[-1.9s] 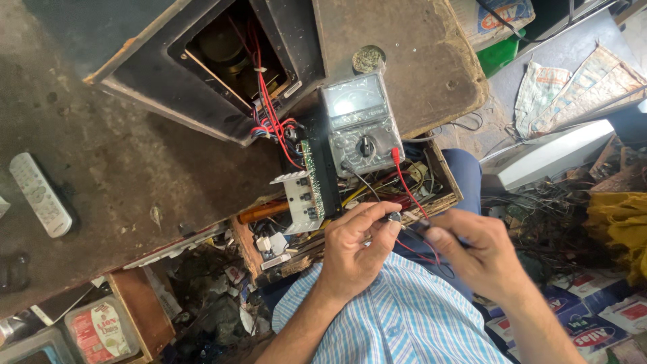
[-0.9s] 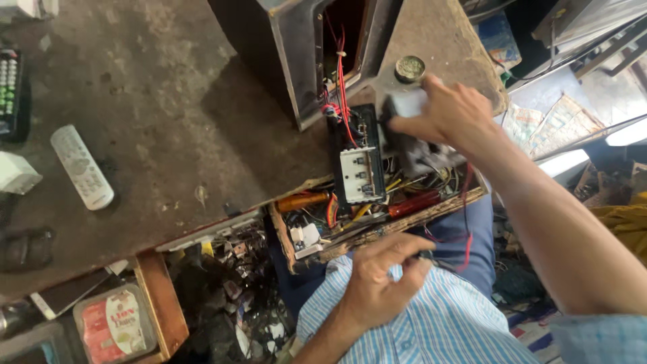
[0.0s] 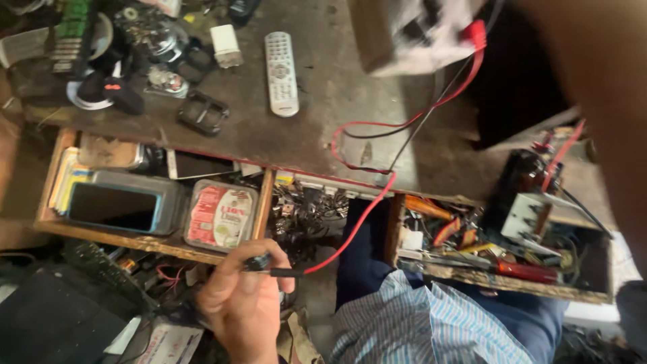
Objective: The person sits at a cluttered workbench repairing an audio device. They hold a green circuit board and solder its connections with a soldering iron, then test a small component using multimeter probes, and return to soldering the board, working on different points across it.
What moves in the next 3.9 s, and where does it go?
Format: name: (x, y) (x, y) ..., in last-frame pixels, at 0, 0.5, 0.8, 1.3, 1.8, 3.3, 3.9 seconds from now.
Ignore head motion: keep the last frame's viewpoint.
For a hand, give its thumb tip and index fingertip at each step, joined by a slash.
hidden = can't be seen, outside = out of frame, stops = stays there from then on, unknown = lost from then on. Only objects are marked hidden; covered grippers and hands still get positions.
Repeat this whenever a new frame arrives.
grey analog multimeter: (427, 115) (363, 64) (358, 64) (349, 62) stops
small black capacitor: (258, 263) (266, 204) (268, 124) (324, 145) (548, 297) (589, 189) (589, 189)
wooden tool drawer: (500, 248) (500, 248) (500, 248) (500, 248) (500, 248) (509, 247) (521, 244)
test probe with red lead: (286, 272) (294, 210) (293, 130) (335, 183) stops
left hand: (253, 276)/(264, 246) (262, 200)/(267, 183) (270, 120)/(272, 109) (353, 152)/(344, 131) (604, 302)/(625, 284) (425, 244)/(426, 236) (469, 270)/(463, 241)

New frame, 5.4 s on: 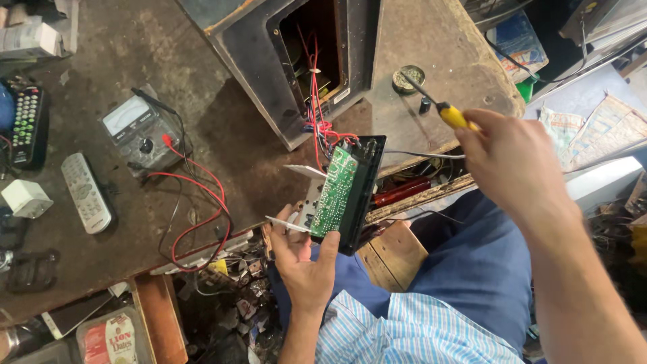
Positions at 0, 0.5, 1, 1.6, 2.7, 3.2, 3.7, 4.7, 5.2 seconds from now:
green circuit board with black panel and heatsink: (339, 193) (356, 185) (365, 178) (321, 196) (323, 156) (320, 178) (312, 177) (307, 172) (310, 171)
yellow-handled soldering iron: (447, 111) (469, 153) (494, 211) (477, 163) (436, 117) (438, 118) (447, 142) (428, 152) (408, 152)
left hand: (334, 234)/(289, 207) (357, 227)/(325, 206) (384, 217)/(354, 198) (315, 230)/(295, 208) (343, 160)/(260, 141) (335, 189)/(258, 181) (315, 188)/(269, 172) (305, 183)/(266, 170) (312, 182)/(270, 171)
right hand: (462, 131)/(465, 116) (485, 184)/(491, 161) (497, 243)/(507, 221) (457, 204)/(462, 197) (389, 164)/(411, 151) (396, 165)/(416, 146) (463, 174)/(473, 142) (458, 160)/(465, 142) (442, 164)/(443, 143)

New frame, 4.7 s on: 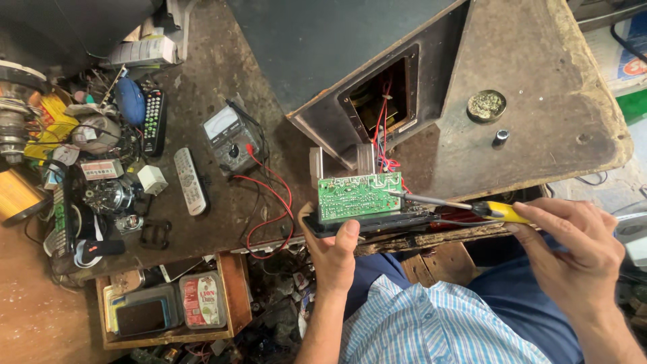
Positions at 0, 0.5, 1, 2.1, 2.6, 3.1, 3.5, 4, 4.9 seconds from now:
yellow-handled soldering iron: (482, 209) (460, 206) (452, 205) (449, 204) (448, 204) (457, 201) (467, 206) (512, 196) (475, 212)
left hand: (352, 225)/(322, 200) (359, 225)/(325, 201) (358, 226)/(325, 202) (358, 225)/(325, 202) (360, 226)/(323, 202) (360, 226)/(326, 202) (367, 231)/(332, 207) (356, 230)/(334, 204) (365, 232)/(332, 209)
right hand: (514, 223)/(524, 209) (495, 225)/(499, 206) (484, 223)/(490, 204) (479, 221)/(482, 200) (478, 221)/(481, 201) (484, 218)/(490, 199) (499, 224)/(507, 208) (543, 215)/(554, 205) (508, 229)/(515, 210)

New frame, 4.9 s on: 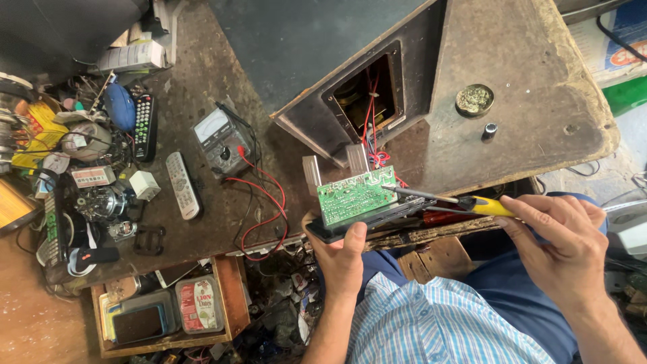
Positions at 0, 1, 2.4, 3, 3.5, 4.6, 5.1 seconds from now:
yellow-handled soldering iron: (467, 203) (513, 178) (467, 202) (463, 204) (469, 201) (463, 193) (460, 194)
left hand: (358, 228)/(325, 206) (323, 221)/(337, 198) (376, 235)/(329, 216) (374, 234)/(330, 216) (356, 234)/(324, 212) stops
right hand: (500, 219)/(507, 200) (545, 203)/(556, 187) (501, 223)/(509, 207) (499, 226)/(507, 209) (502, 222)/(510, 204) (496, 211)/(496, 187) (497, 214)/(495, 188)

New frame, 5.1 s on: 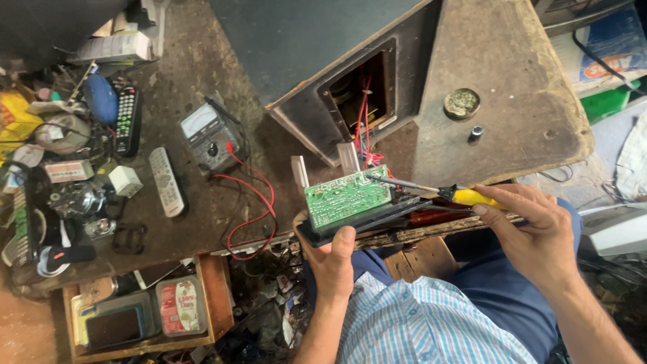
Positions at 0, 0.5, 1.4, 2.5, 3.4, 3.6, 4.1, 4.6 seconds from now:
green circuit board with black panel and heatsink: (349, 199) (337, 205) (338, 205) (347, 202) (345, 201) (345, 200) (360, 205) (363, 211)
yellow-handled soldering iron: (447, 193) (600, 115) (559, 112) (458, 209) (442, 204) (442, 201) (469, 208) (458, 228)
left hand: (348, 232)/(317, 209) (333, 240)/(311, 211) (319, 250)/(307, 207) (326, 246)/(318, 212) (319, 241)/(317, 211) (318, 241)/(316, 211) (358, 256)/(336, 215) (350, 244)/(343, 219)
right hand: (481, 212)/(481, 187) outside (596, 138)/(605, 121) (495, 234)/(495, 205) (474, 221)/(471, 200) (479, 219)/(474, 196) (498, 232)/(505, 205) (492, 259)/(496, 231)

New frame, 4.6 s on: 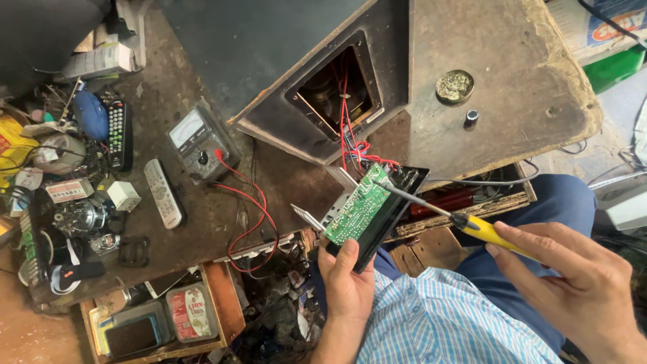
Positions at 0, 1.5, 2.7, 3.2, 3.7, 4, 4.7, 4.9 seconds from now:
green circuit board with black panel and heatsink: (361, 208) (374, 204) (374, 206) (375, 205) (374, 206) (375, 206) (366, 206) (363, 206)
yellow-handled soldering iron: (460, 219) (453, 222) (450, 224) (451, 227) (451, 225) (450, 223) (504, 205) (502, 207)
left hand: (350, 244)/(342, 217) (378, 243)/(354, 226) (377, 243)/(352, 221) (378, 243)/(353, 222) (378, 244)/(351, 217) (379, 245)/(351, 218) (342, 244)/(347, 220) (335, 242)/(345, 219)
right hand: (498, 250)/(500, 220) (484, 255)/(489, 224) (481, 259)/(487, 230) (482, 261)/(488, 230) (482, 257)/(485, 228) (482, 257)/(486, 228) (529, 237)/(546, 215) (528, 237)/(546, 217)

